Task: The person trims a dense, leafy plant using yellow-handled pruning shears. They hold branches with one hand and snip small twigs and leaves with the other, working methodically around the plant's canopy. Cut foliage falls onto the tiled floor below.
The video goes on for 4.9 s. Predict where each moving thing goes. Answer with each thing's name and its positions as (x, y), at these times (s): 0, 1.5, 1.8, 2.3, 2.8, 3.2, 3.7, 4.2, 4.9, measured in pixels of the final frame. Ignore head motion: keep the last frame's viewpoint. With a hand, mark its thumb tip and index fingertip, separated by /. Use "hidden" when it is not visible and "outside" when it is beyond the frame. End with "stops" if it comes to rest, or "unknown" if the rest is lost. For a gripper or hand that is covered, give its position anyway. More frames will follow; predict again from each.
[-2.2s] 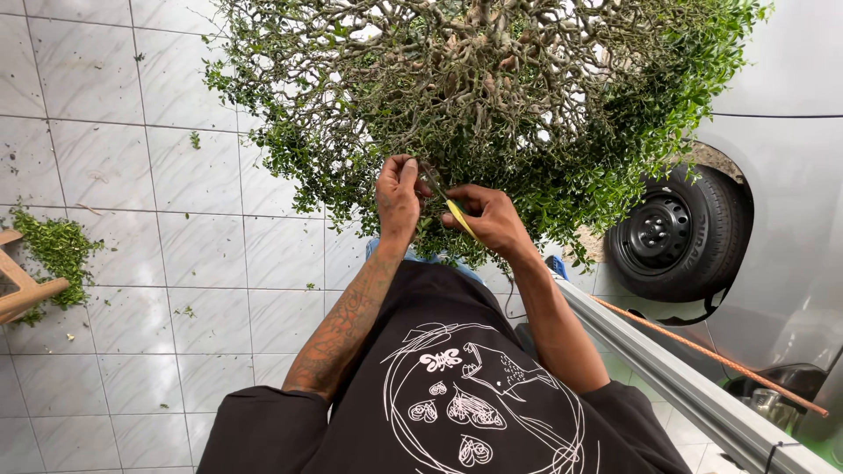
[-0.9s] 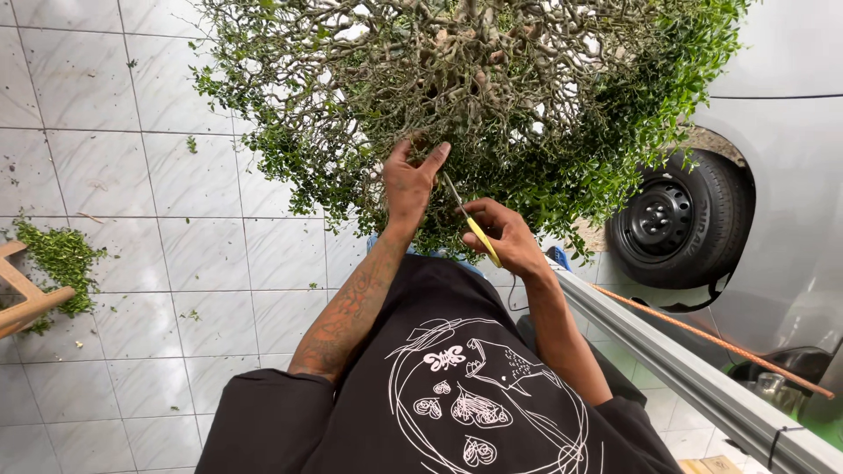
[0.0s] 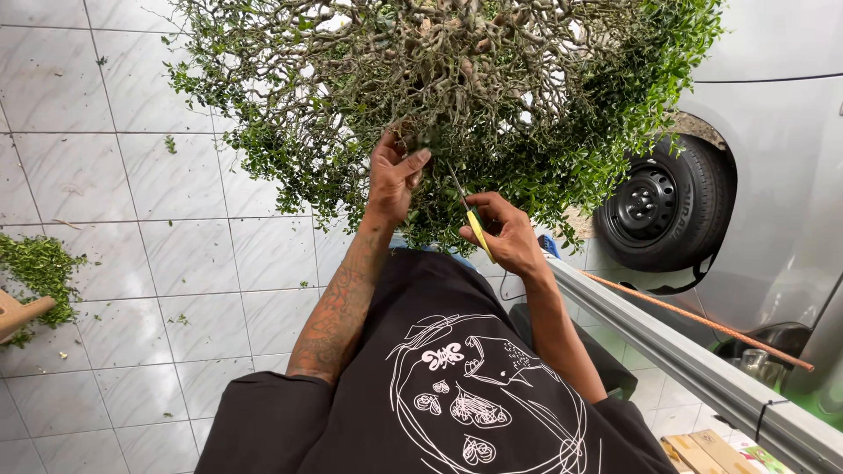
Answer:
yellow and green pruning shears: (470, 215) (476, 198) (473, 198) (466, 200) (462, 189) (462, 181) (465, 203) (463, 198) (460, 198)
left hand: (428, 151)/(414, 132) (440, 159)/(433, 155) (430, 158)/(430, 155) (425, 157)/(420, 160) (440, 162)/(434, 164) (441, 164)/(432, 165) (423, 158)/(423, 160) stops
right hand: (459, 228)/(464, 202) (471, 214)/(481, 185) (469, 215)/(479, 186) (465, 218)/(471, 187) (464, 207)/(471, 175) (460, 194)/(467, 173) (468, 209)/(452, 201) (471, 188)/(448, 191) (463, 190)/(449, 195)

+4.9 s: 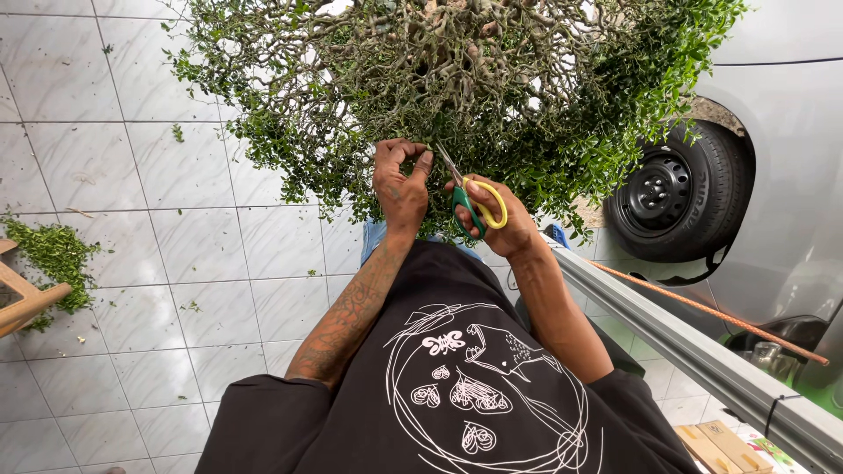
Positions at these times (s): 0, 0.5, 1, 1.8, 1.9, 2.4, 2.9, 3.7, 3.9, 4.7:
yellow and green pruning shears: (465, 188) (470, 192) (457, 200) (461, 193) (457, 196) (489, 209) (488, 203) (492, 204) (495, 202) (504, 201)
left hand: (426, 148)/(426, 153) (424, 149)/(424, 152) (424, 145)/(426, 149) (423, 148)/(423, 156) (415, 148)/(418, 155) (451, 149)/(433, 146) (437, 156)/(438, 162) (452, 137)/(454, 137) (454, 147)/(453, 148) (445, 148)/(446, 150)
right hand: (468, 181)/(454, 185) (459, 206)/(456, 187) (445, 215)/(451, 192) (461, 191)/(451, 194) (456, 208)/(450, 202) (496, 217)/(474, 211) (492, 213)/(474, 206) (487, 214)/(479, 200) (491, 213)/(483, 200) (501, 210)/(492, 195)

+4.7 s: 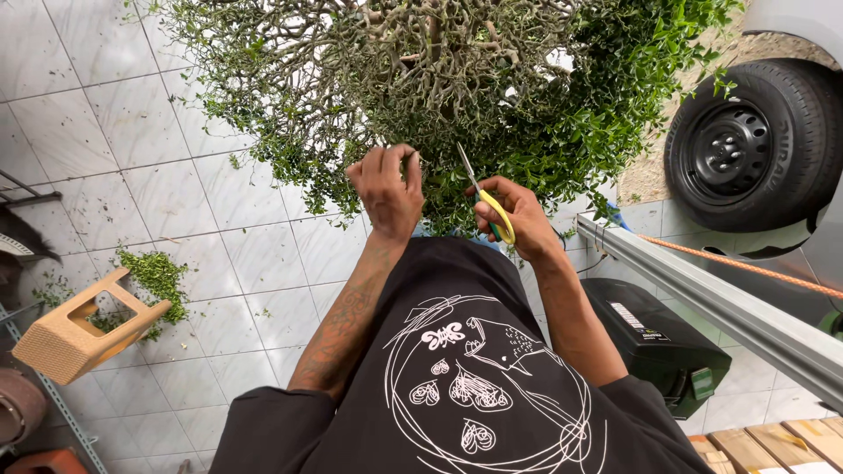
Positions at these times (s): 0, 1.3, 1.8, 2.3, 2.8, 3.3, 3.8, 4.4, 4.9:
yellow and green pruning shears: (481, 195) (446, 194) (453, 192) (454, 185) (455, 188) (453, 185) (465, 187) (458, 180) (460, 173)
left hand: (410, 151)/(411, 153) (381, 159)/(379, 154) (409, 151)/(390, 144) (417, 151)/(397, 146) (415, 150)/(399, 146) (418, 152)/(401, 147) (419, 152)/(399, 142) stops
right hand: (476, 205)/(471, 190) (451, 214)/(456, 179) (458, 209)/(461, 180) (458, 203)/(461, 175) (458, 206)/(461, 177) (456, 203)/(458, 174) (454, 206)/(467, 180) (463, 196)/(457, 167) (458, 192)/(456, 166)

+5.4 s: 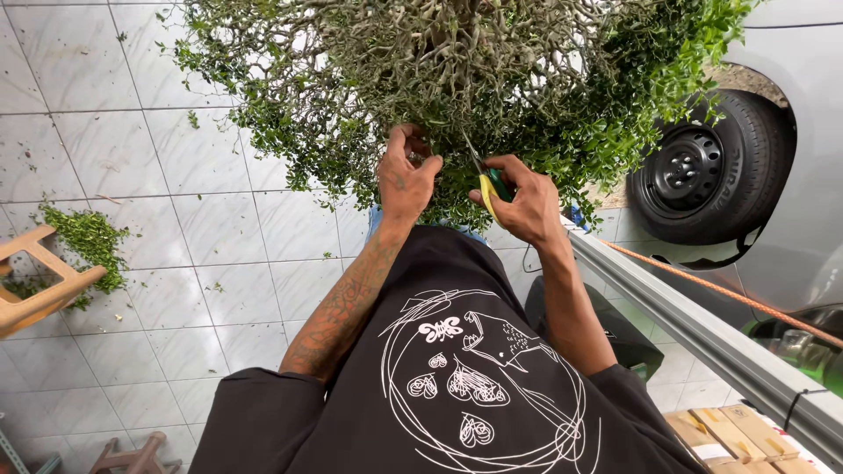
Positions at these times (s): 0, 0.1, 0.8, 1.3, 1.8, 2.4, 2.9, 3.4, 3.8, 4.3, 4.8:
yellow and green pruning shears: (483, 174) (484, 173) (489, 182) (495, 183) (478, 188) (470, 185) (483, 179) (465, 190) (469, 198) (477, 193) (476, 191)
left hand: (436, 156)/(422, 131) (438, 155)/(425, 133) (434, 135)/(435, 152) (441, 170)/(434, 182) (434, 145)/(428, 138) (432, 150)/(422, 128) (427, 155)/(410, 127) (427, 158)/(407, 129) (411, 156)/(407, 144) (441, 144)/(438, 145) (416, 139)/(432, 151)
right hand: (478, 193)/(484, 167) (478, 192)/(484, 167) (480, 197)/(491, 172) (486, 197)/(497, 171) (475, 207)/(481, 176) (473, 207)/(472, 172) (483, 200)/(486, 171) (469, 207)/(465, 180) (474, 216)/(465, 187) (477, 210)/(476, 183) (472, 208)/(477, 181)

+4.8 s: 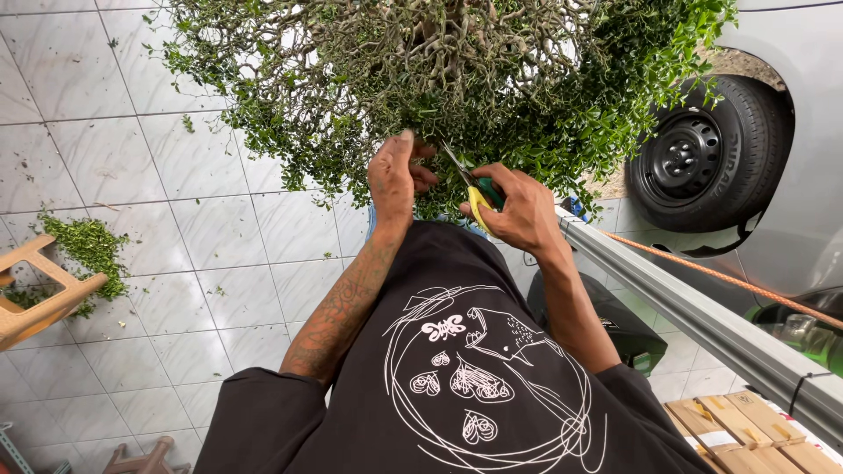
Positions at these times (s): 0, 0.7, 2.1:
yellow and green pruning shears: (472, 183) (460, 167) (494, 177)
left hand: (408, 133)/(425, 145) (402, 123)/(410, 129) (443, 133)/(446, 139)
right hand: (468, 201)/(472, 173) (469, 190)/(463, 159) (484, 196)/(500, 168)

